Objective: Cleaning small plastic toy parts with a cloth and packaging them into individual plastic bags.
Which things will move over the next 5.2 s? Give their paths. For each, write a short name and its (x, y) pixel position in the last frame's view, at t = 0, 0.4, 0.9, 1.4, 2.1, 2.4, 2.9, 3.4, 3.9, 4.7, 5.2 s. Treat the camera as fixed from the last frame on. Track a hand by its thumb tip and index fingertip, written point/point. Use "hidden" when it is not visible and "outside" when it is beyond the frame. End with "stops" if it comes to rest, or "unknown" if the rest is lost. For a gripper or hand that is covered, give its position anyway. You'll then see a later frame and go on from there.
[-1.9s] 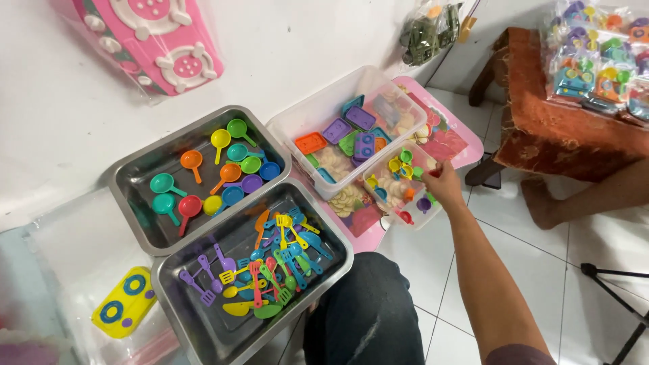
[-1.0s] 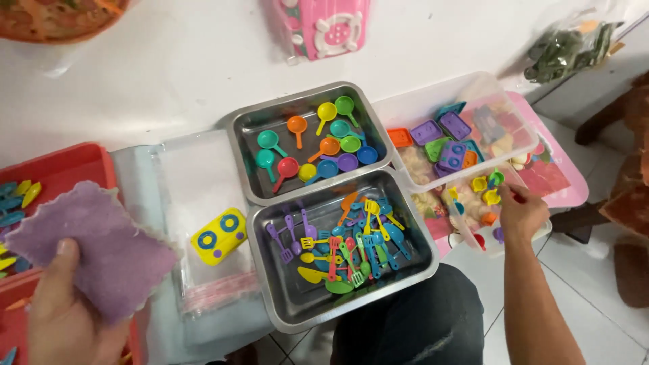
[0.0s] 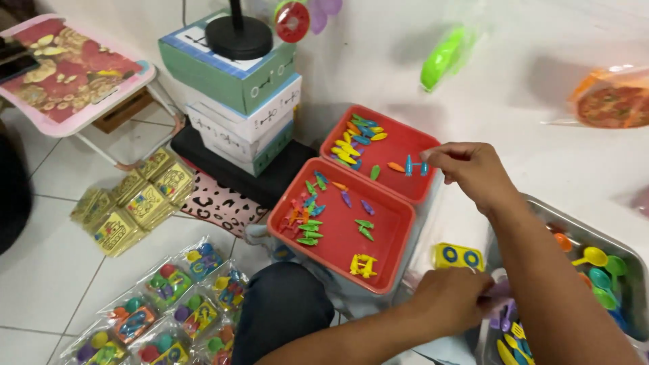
purple cloth: (498, 293) (495, 277) (503, 265) (502, 253) (501, 273) (499, 270) (523, 292) (502, 271) (490, 263) (509, 259) (499, 273)
small red toy pot: (559, 294) (464, 186) (575, 291) (542, 267) (553, 283) (559, 273) (542, 285) (530, 280) (528, 278) (527, 268) (536, 301)
joined pair of blue toy vegetables: (416, 166) (354, 216) stops
left hand: (501, 301)/(479, 300) (493, 288)/(477, 288) (483, 252)/(494, 261) (488, 250)/(513, 257) (504, 292)/(507, 283) (495, 246)/(514, 247) (535, 279)/(526, 302) (494, 257)/(493, 288) (477, 266)/(488, 254) (504, 269)/(517, 256) (489, 268)/(505, 273)
right hand: (430, 162)/(425, 161) (468, 169)/(444, 172) (587, 282)/(565, 267) (528, 279)/(548, 257) (544, 299)/(561, 272) (544, 289)/(569, 264) (531, 297)/(543, 268) (517, 290)/(559, 269) (510, 296)/(532, 260) (514, 299)/(537, 263) (529, 320)/(545, 284)

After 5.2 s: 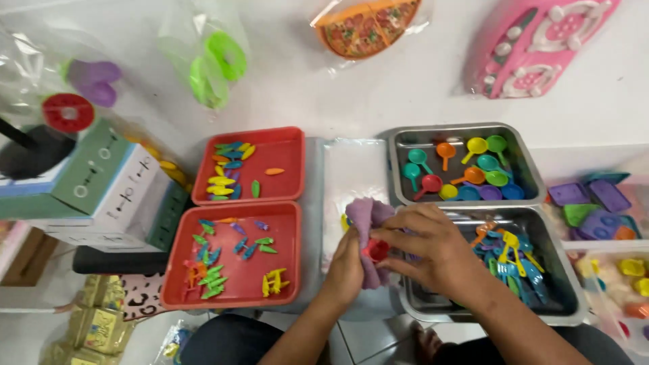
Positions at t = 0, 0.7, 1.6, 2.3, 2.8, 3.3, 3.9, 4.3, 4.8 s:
purple cloth: (367, 231) (375, 230) (360, 225) (382, 234) (370, 216) (351, 215) (364, 222) (373, 231) (286, 199)
small red toy pot: (377, 249) (388, 239) (371, 228) (387, 223) (399, 220) (375, 218) (386, 225) (402, 202) (391, 239)
left hand: (353, 233)/(375, 226) (367, 226)/(382, 207) (350, 223)/(371, 218) (384, 235)/(383, 254) (371, 232)/(368, 213) (353, 223)/(350, 215) (362, 235)/(362, 221) (376, 232)/(377, 227) (277, 190)/(291, 194)
right hand: (382, 267)/(374, 233) (386, 246)/(380, 223) (375, 264)/(380, 204) (399, 222)/(394, 218) (388, 227)/(391, 216) (384, 235)/(382, 229) (377, 241)/(380, 219) (398, 216)/(391, 204) (393, 233)/(387, 227)

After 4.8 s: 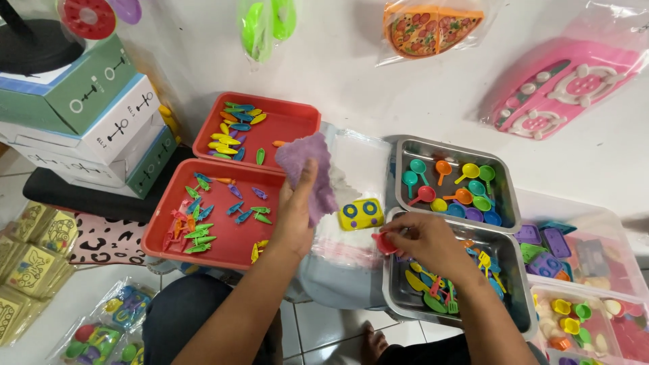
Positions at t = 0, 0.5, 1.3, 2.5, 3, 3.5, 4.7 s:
purple cloth: (308, 174) (320, 176) (331, 182) (393, 218) (395, 233) (367, 214) (396, 234)
small red toy pot: (385, 241) (372, 165) stops
teal toy frying pan: (418, 166) (418, 166) (427, 169) hidden hidden (380, 207) hidden
left hand: (305, 162)/(313, 171) (317, 163)/(322, 174) (329, 170)/(333, 188) (393, 215)/(388, 229) (383, 225)/(391, 215) (365, 213)/(376, 213) (388, 228)/(390, 221)
right hand: (394, 235)/(388, 228) (428, 194)/(423, 185) (428, 184)/(435, 186) (415, 230)/(407, 230) (406, 245)/(403, 232) (382, 246)/(377, 233) (415, 242)/(410, 228)

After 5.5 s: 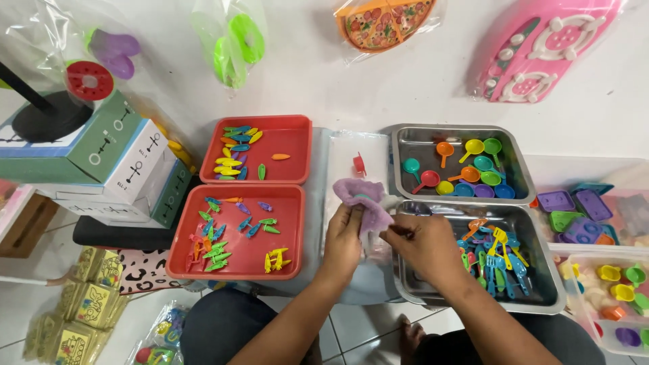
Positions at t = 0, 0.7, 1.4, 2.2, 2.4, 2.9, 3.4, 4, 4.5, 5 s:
purple cloth: (365, 208) (405, 224) (317, 192) (323, 185) (318, 182) (321, 185) (334, 191) (374, 213) (384, 228) (390, 233)
teal toy frying pan: (362, 197) (420, 198) (373, 202) hidden hidden hidden hidden (351, 186) stops
yellow toy utensil set: hidden (430, 256) (430, 256) (430, 256) (430, 256) (430, 256) (423, 210) (403, 233) (405, 231) (411, 241)
left hand: (361, 205)/(373, 207) (390, 216)/(380, 241) (305, 178)/(311, 180) (325, 177)/(322, 189) (319, 174)/(318, 187) (325, 178)/(323, 189) (336, 182)/(333, 199) (384, 225)/(380, 232) (374, 218)/(394, 226) (392, 233)/(388, 242)
right hand: (390, 229)/(386, 219) (429, 203)/(426, 191) (403, 190)/(399, 186) (431, 226)/(439, 224) (438, 237)/(446, 234) (439, 252)/(447, 250) (442, 225)/(437, 222) (408, 223)/(412, 206) (408, 219)/(408, 206) (404, 221)/(405, 207)

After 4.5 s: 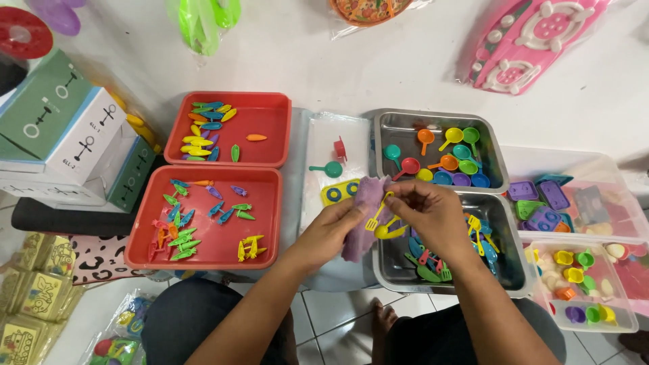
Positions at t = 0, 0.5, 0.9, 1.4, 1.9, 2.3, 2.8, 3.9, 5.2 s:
purple cloth: (364, 215) (370, 220) (365, 223) (363, 223) (368, 226) (373, 225) (370, 211) (352, 202) (350, 204)
yellow toy utensil set: (385, 219) (392, 229) (388, 230) (383, 231) (392, 237) (398, 234) (389, 225) (381, 200) (381, 194)
left hand: (354, 205)/(374, 213) (373, 220)/(368, 230) (367, 214)/(366, 220) (365, 214)/(366, 220) (372, 226)/(379, 211) (378, 230)/(380, 211) (362, 208)/(365, 205) (361, 203)/(355, 216) (340, 185)/(354, 201)
right hand: (388, 206)/(389, 192) (384, 209)/(386, 194) (383, 211)/(375, 202) (378, 216)/(373, 202) (382, 215)/(381, 202) (389, 211)/(388, 192) (395, 208)/(392, 198) (387, 206)/(387, 197) (391, 202)/(401, 192)

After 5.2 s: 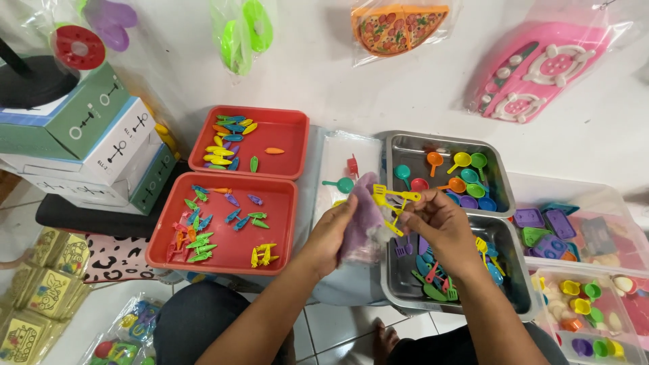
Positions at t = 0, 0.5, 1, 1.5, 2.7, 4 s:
purple cloth: (363, 216) (359, 215) (369, 253) (371, 218) (357, 216) (364, 234)
yellow toy utensil set: (393, 208) (396, 219) (401, 218) (415, 194) (392, 214) (434, 190)
left hand: (356, 197)/(367, 213) (348, 197)/(360, 199) (376, 226)/(386, 226) (364, 218)/(374, 221) (369, 210)/(367, 208) (375, 225)/(369, 218)
right hand: (402, 216)/(411, 208) (412, 220)/(416, 202) (417, 209)/(415, 192) (436, 191)/(437, 185) (392, 222)/(385, 219) (381, 234)/(407, 217)

